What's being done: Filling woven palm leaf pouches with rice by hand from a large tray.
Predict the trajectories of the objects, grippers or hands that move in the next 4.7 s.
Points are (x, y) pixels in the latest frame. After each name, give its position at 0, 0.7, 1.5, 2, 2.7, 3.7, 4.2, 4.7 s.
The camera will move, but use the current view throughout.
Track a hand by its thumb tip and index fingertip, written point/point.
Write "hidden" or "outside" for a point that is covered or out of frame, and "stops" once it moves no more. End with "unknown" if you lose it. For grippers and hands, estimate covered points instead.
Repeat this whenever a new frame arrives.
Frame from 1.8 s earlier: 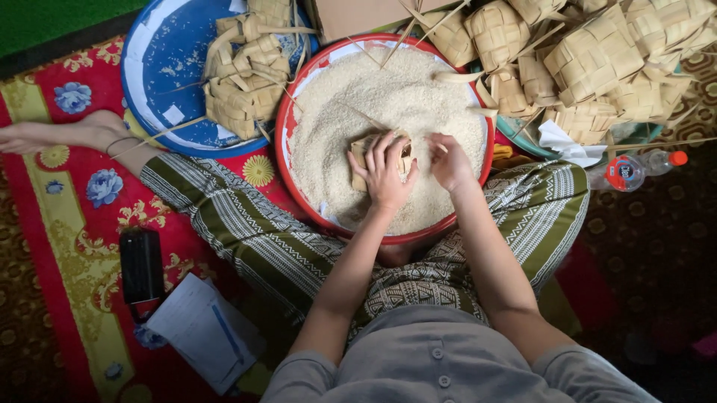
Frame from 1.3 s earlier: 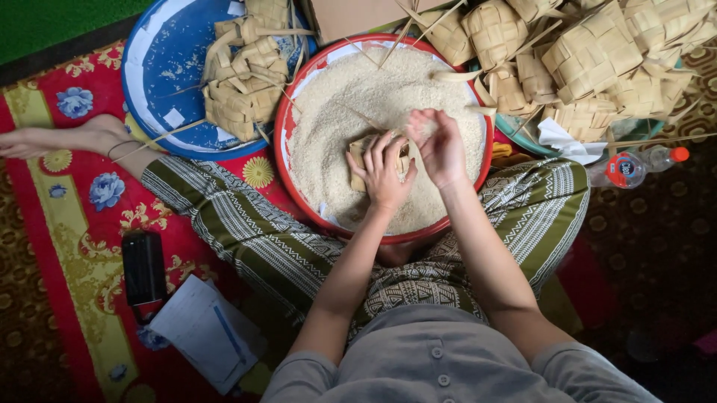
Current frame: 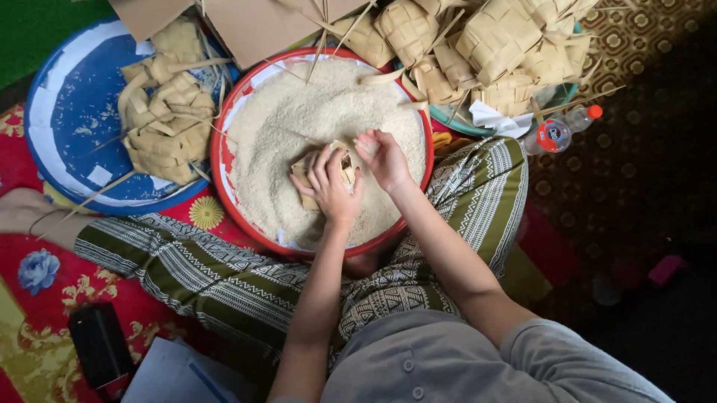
woven palm leaf pouch: (323, 175) (314, 176) (320, 177) (322, 177) (348, 144) (339, 142) stops
left hand: (357, 168)/(343, 151) (358, 169)/(344, 152) (357, 168)/(342, 150) (354, 172)/(343, 150) (369, 144)/(353, 123) (350, 147)/(331, 128) stops
right hand: (376, 128)/(365, 129) (318, 167)/(308, 148) (384, 126)/(372, 124) (355, 138)/(346, 138) (364, 135)/(360, 123) (329, 150)/(339, 115) (323, 156)/(335, 126) (323, 155)/(331, 131)

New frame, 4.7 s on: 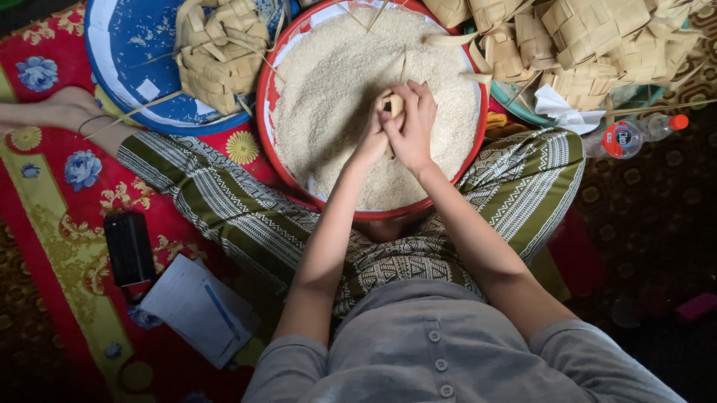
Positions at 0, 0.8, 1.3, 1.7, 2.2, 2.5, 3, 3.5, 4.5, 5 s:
woven palm leaf pouch: (395, 107) (396, 117) (398, 122) (399, 123) (401, 121) stops
left hand: (411, 114)/(396, 86) (398, 120)/(400, 101) (397, 125)/(400, 104) (394, 125)/(398, 101) (397, 127)/(399, 101) (397, 125)/(398, 103) (386, 121)/(385, 109) (332, 119)/(329, 111) (342, 93)/(368, 87) (348, 105)/(357, 96)
right hand: (378, 112)/(391, 88) (369, 128)/(388, 94) (372, 131)/(394, 106) (375, 132)/(393, 106) (377, 128)/(397, 107) (384, 125)/(398, 102) (384, 128)/(396, 105) (377, 134)/(398, 107) stops

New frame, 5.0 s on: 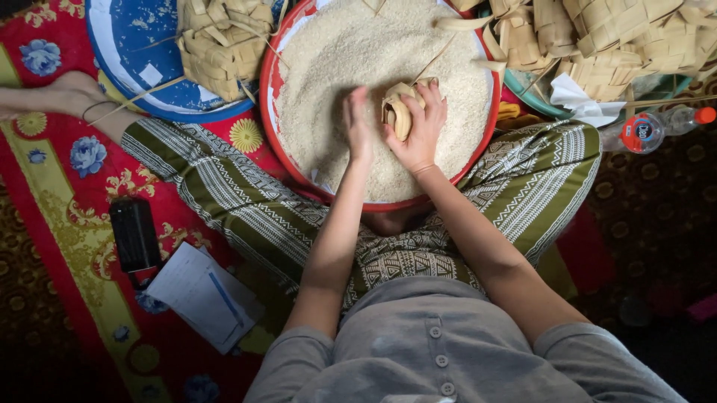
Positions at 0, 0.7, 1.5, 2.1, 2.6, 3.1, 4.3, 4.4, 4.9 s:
left hand: (353, 95)/(363, 85) (351, 80)/(385, 65) (403, 100)/(407, 95) (408, 100)/(412, 84) (398, 114)/(397, 111) (406, 118)/(394, 118) (349, 96)/(355, 91) (346, 96)/(357, 94) (336, 82)/(364, 65)

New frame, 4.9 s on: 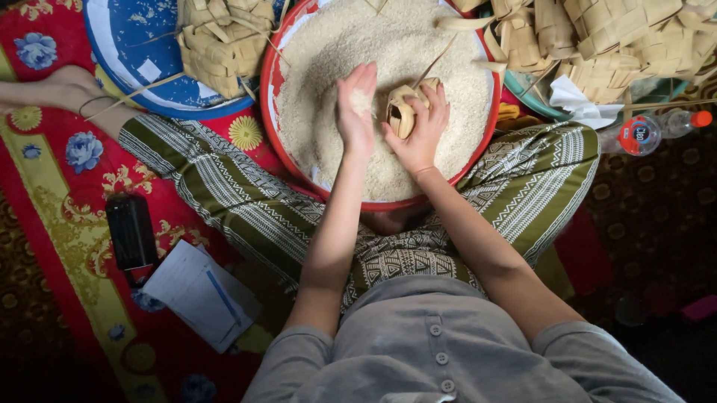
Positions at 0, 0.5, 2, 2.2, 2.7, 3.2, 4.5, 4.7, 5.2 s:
left hand: (336, 81)/(364, 64) (353, 84)/(370, 73) (316, 107)/(295, 97) (322, 108)/(306, 96) (359, 104)/(343, 96) (359, 103)/(357, 111) (321, 91)/(346, 71) (352, 79)/(377, 65) (360, 93)/(363, 81)

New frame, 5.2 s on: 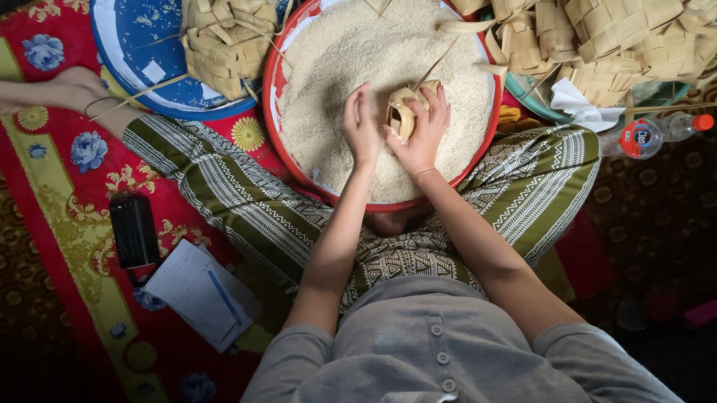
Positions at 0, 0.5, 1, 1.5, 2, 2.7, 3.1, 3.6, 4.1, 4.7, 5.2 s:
left hand: (363, 96)/(366, 84) (349, 102)/(352, 88) (363, 80)/(390, 70) (350, 97)/(359, 86) (338, 93)/(350, 84) (400, 96)/(407, 82) (353, 101)/(359, 91) (379, 81)/(392, 73) (361, 92)/(368, 87) (344, 90)/(354, 81) (368, 89)/(379, 75)

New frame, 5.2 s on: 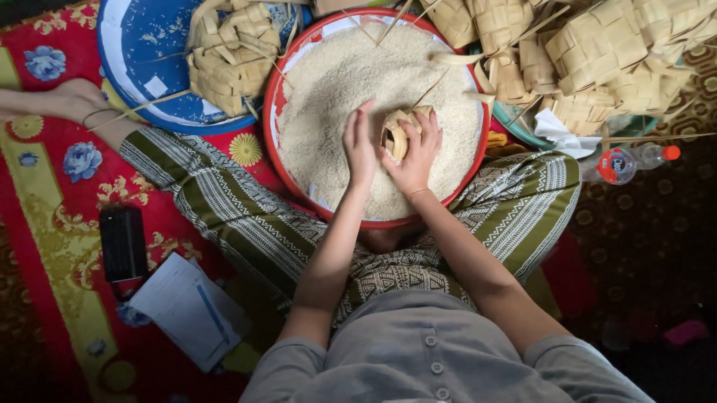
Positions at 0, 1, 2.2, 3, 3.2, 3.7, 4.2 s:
left hand: (362, 110)/(372, 98) (380, 115)/(397, 105) (374, 117)/(387, 100) (338, 137)/(345, 129) (334, 126)/(346, 114) (386, 124)/(393, 101) (364, 126)/(357, 123)

